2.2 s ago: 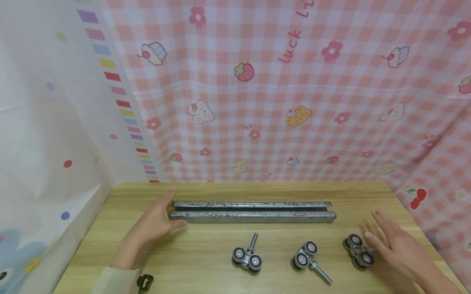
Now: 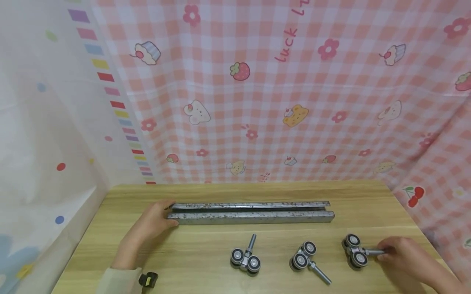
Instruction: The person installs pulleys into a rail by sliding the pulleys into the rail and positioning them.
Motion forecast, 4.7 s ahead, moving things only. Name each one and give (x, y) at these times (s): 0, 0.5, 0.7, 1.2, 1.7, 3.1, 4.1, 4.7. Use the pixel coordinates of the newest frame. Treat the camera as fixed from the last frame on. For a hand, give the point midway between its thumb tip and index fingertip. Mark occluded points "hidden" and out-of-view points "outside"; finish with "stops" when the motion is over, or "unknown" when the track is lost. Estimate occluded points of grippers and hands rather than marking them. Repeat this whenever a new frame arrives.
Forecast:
four-wheel metal pulley with threaded bolt: (357, 251) (354, 250) (352, 249) (345, 249) (341, 248) (343, 237) (346, 224) (349, 216)
right hand: (371, 250) (370, 247) (367, 245) (356, 242) (344, 239) (345, 224) (347, 210) (349, 201)

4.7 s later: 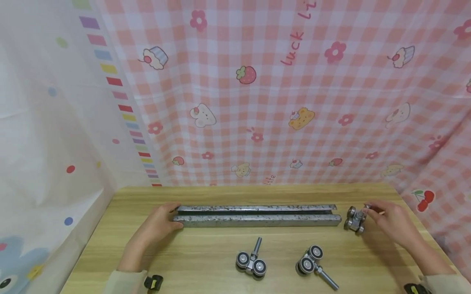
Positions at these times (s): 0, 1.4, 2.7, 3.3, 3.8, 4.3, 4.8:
four-wheel metal pulley with threaded bolt: (356, 220) (363, 214) (356, 215) (351, 216) (350, 215) stops
right hand: (356, 204) (362, 200) (356, 200) (350, 201) (348, 200) (348, 200) (344, 200)

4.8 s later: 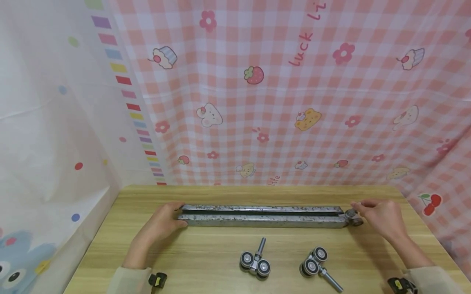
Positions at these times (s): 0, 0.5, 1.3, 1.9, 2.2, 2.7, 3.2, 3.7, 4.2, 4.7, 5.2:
four-wheel metal pulley with threaded bolt: (352, 216) (346, 215) (335, 212) (327, 212) (323, 212) (317, 212) (311, 211) (305, 212) (301, 212) (295, 211) (289, 211)
right hand: (349, 202) (340, 203) (330, 204) (323, 203) (320, 202) (314, 202) (308, 201) (302, 202) (298, 202) (292, 202) (286, 202)

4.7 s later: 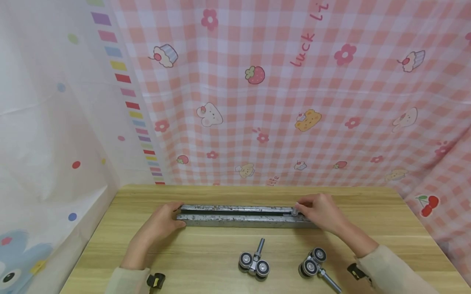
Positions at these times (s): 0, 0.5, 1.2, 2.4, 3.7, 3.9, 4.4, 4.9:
four-wheel metal pulley with threaded bolt: (294, 212) (288, 212) (281, 212) (265, 212) (263, 211) (260, 211) (256, 211) (255, 211)
right hand: (291, 202) (285, 203) (277, 203) (262, 203) (259, 203) (257, 203) (253, 202) (252, 202)

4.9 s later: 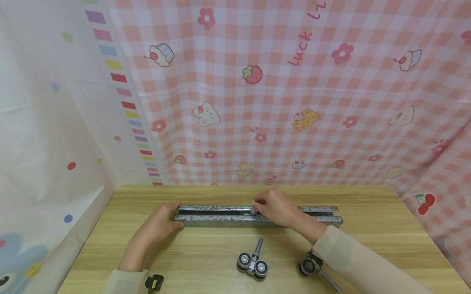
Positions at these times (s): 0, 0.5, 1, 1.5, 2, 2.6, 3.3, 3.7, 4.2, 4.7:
four-wheel metal pulley with threaded bolt: (253, 211) (245, 211) (239, 211) (231, 211) (224, 211) (219, 211) (212, 211) (208, 211) stops
right hand: (250, 202) (242, 202) (235, 203) (227, 203) (221, 205) (216, 202) (209, 203) stops

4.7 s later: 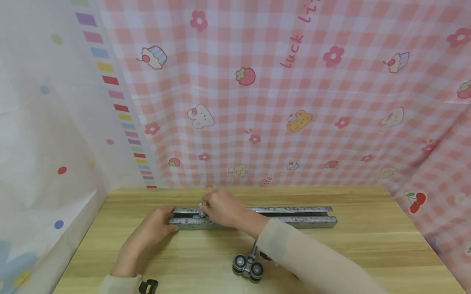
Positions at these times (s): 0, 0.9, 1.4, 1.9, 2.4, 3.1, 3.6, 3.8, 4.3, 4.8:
four-wheel metal pulley with threaded bolt: (298, 265) (298, 265) (298, 265) (298, 265) (298, 265) (298, 265) (308, 263) stops
right hand: (201, 205) (245, 205) (281, 212) (306, 236) (317, 261) (318, 283) (319, 286) (320, 285) stops

